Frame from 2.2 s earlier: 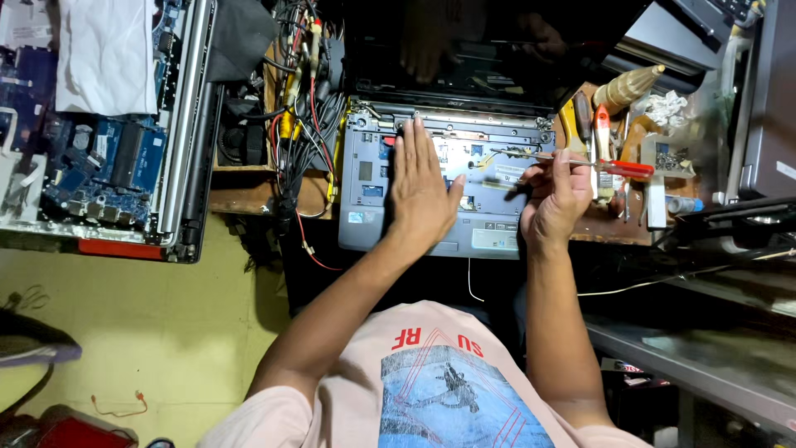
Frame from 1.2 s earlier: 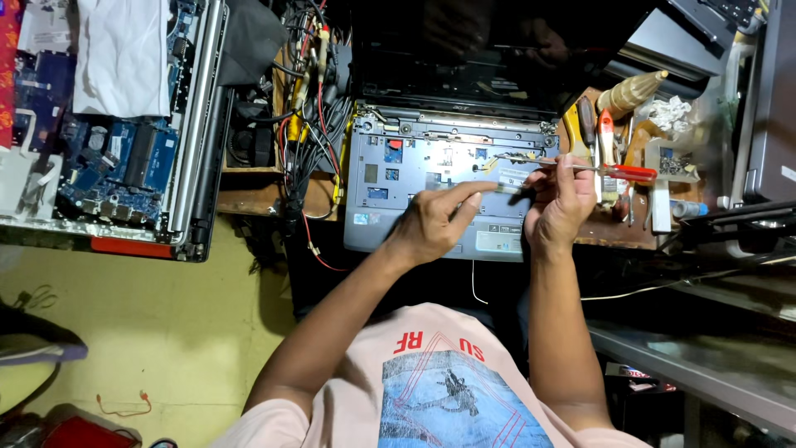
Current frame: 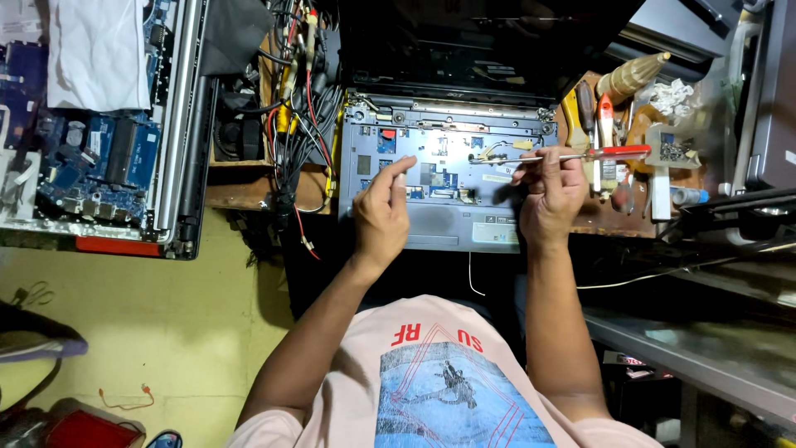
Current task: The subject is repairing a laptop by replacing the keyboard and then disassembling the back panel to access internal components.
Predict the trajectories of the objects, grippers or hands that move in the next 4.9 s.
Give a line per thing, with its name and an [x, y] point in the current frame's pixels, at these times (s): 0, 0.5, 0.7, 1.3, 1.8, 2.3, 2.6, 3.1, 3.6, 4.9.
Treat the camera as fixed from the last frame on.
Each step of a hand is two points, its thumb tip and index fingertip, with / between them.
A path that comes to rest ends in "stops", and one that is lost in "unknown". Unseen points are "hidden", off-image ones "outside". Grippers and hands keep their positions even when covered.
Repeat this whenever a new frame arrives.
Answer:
red-handled screwdriver: [585, 154] [564, 158] [549, 162] [500, 174] [454, 162] [466, 165] [453, 167] [458, 162] [551, 162] [576, 151]
left hand: [398, 178]/[411, 158] [411, 182]/[421, 172] [407, 180]/[420, 171] [410, 187]/[422, 176] [434, 178]/[427, 200] [448, 183]/[451, 181] [426, 187]/[443, 192] [431, 181]/[447, 196] [431, 183]/[448, 165] [492, 207]/[489, 176]
right hand: [555, 150]/[545, 152] [522, 157]/[517, 163] [500, 166]/[497, 172] [450, 182]/[455, 184] [424, 179]/[442, 167] [440, 168]/[481, 155] [430, 185]/[434, 131] [445, 165]/[449, 160] [510, 165]/[492, 158] [603, 148]/[602, 139]

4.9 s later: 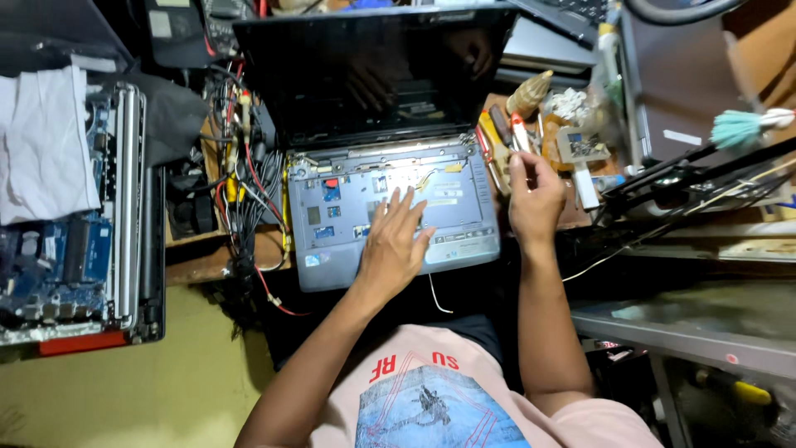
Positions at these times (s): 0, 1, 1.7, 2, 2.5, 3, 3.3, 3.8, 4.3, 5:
black laptop keyboard: [575, 7] outside outside outside [381, 164] [425, 142] [443, 137] [419, 187] [399, 264] [391, 272]
gray cover strip with black battery: hidden outside outside outside [354, 209] [328, 204] [278, 186] [295, 187] stops
left hand: [433, 229]/[425, 202] [491, 215]/[462, 199] [500, 225]/[462, 197] [491, 210]/[458, 195] [388, 214]/[395, 223] [354, 212]/[364, 218] [282, 179]/[302, 191] [294, 177]/[345, 190] [324, 250]/[338, 229] [323, 261]/[346, 243]
right hand: [515, 159]/[513, 151] [616, 0]/[611, 22] [616, 10]/[613, 9] [596, 29]/[589, 36] [484, 197]/[481, 197] [524, 179]/[519, 181] [542, 182]/[539, 184] [512, 197]/[512, 186] [489, 244]/[470, 222] [410, 255]/[408, 250]

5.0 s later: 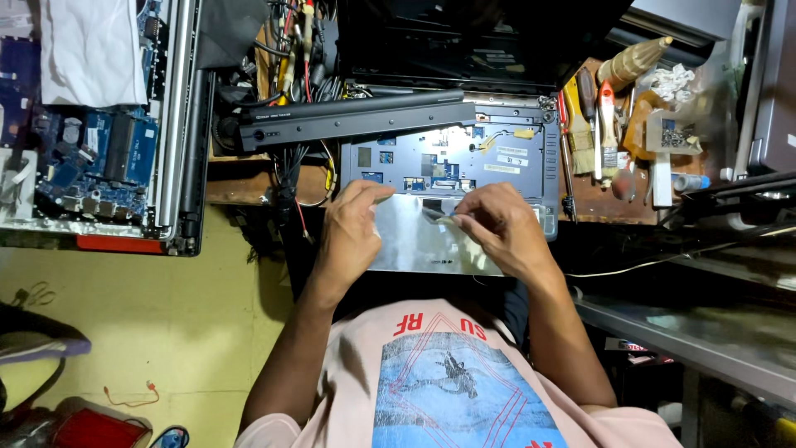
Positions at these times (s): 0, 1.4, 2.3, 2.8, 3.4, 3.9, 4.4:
black laptop keyboard: [445, 234] [449, 232] [505, 116] [510, 163] [529, 184] [529, 179] [515, 183]
left hand: [368, 207]/[396, 193] [432, 219]/[441, 189] [423, 177]/[436, 137] [461, 176]/[468, 161] [467, 192]/[471, 165] [452, 181]/[455, 178] [448, 185]/[447, 175]
right hand: [462, 219]/[460, 213] [466, 282]/[459, 215] [553, 175]/[540, 152] [506, 193]/[519, 159] [511, 218]/[515, 183] [506, 208]/[510, 178] [499, 207]/[505, 180]

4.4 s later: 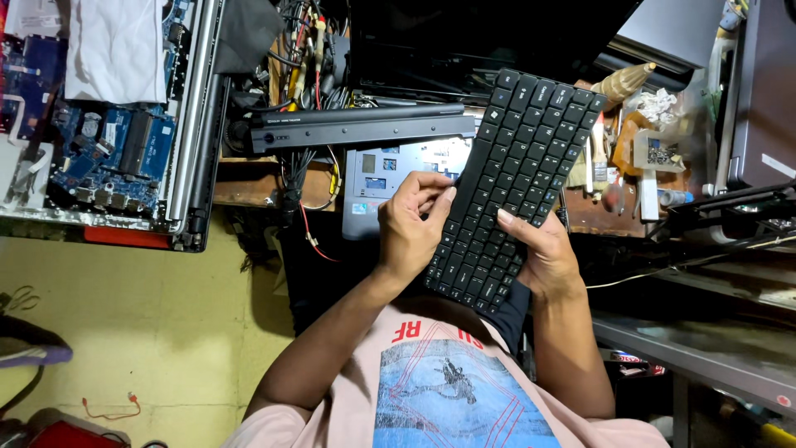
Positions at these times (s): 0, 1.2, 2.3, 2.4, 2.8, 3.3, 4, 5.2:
black laptop keyboard: [512, 190] [467, 155] [459, 161] stops
left hand: [449, 191]/[448, 181] [451, 178]/[438, 179] [431, 212]/[432, 194] [429, 213]/[429, 200] [444, 237]/[454, 202] [464, 238]/[458, 189] [462, 236]/[458, 191] [459, 225]/[445, 189]
right hand: [496, 212]/[502, 188] [474, 178]/[459, 181] [463, 167]/[462, 165] [462, 167]/[459, 160] [461, 167]/[455, 154] [460, 167]/[444, 160] [462, 171]/[449, 145] [463, 171]/[444, 173]

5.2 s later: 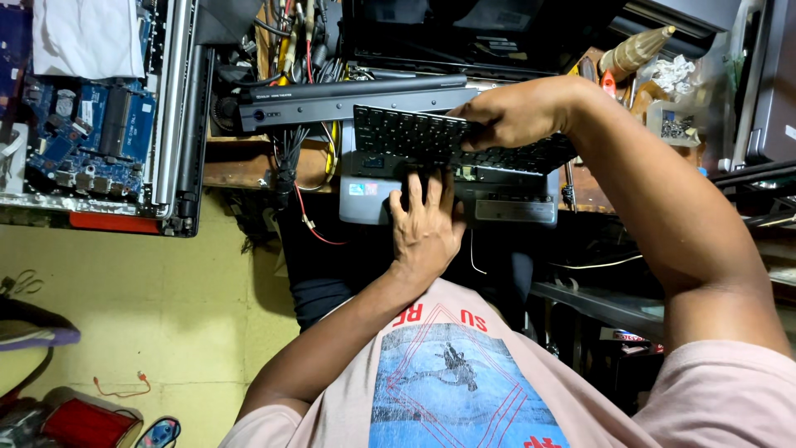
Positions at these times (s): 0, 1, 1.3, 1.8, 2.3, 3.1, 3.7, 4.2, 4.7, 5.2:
left hand: [462, 206]/[447, 169] [463, 205]/[451, 166] [463, 205]/[451, 165] [464, 205]/[448, 166] [464, 207]/[448, 166] [462, 213]/[460, 176] [462, 211]/[459, 178] [461, 216]/[460, 180] [462, 214]/[460, 175] [460, 214]/[459, 173]
right hand: [467, 150]/[447, 152] [468, 151]/[456, 139] [469, 149]/[455, 122] [469, 149]/[457, 137] [466, 150]/[457, 133] [465, 151]/[450, 111] [466, 148]/[449, 111] [465, 148]/[450, 108] stops

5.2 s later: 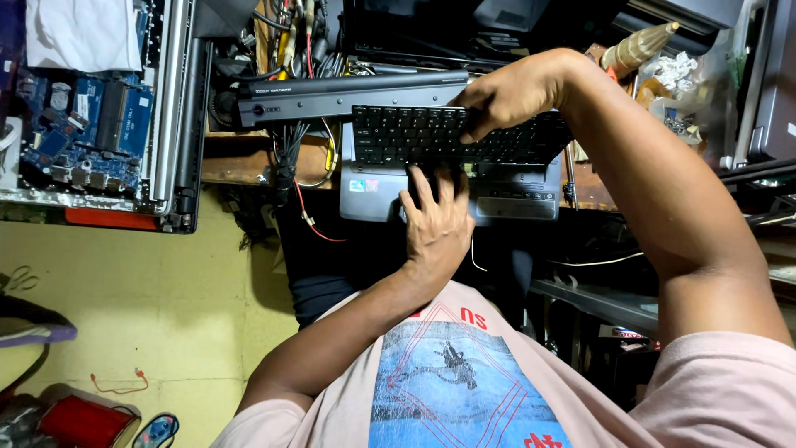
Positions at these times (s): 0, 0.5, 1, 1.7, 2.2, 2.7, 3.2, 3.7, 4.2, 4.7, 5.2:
black laptop keyboard: [458, 136] [456, 134] [457, 134] [456, 131] [455, 131] [451, 109] stops
left hand: [461, 211]/[460, 170] [463, 209]/[444, 174] [463, 209]/[444, 173] [463, 208]/[441, 173] [463, 205]/[444, 171] [463, 204]/[446, 162] [457, 208]/[447, 166] [454, 209]/[446, 167] [421, 183]/[430, 158] [433, 171]/[442, 162] [436, 170]/[433, 156]
right hand: [464, 143]/[457, 104] [465, 141]/[456, 139] [465, 142]/[451, 142] [464, 138]/[456, 124] [464, 139]/[455, 140] [465, 96]/[470, 83] [475, 146]/[477, 149] [452, 162]/[452, 157] [454, 158]/[455, 154] [455, 159]/[458, 161] [457, 159]/[458, 164]

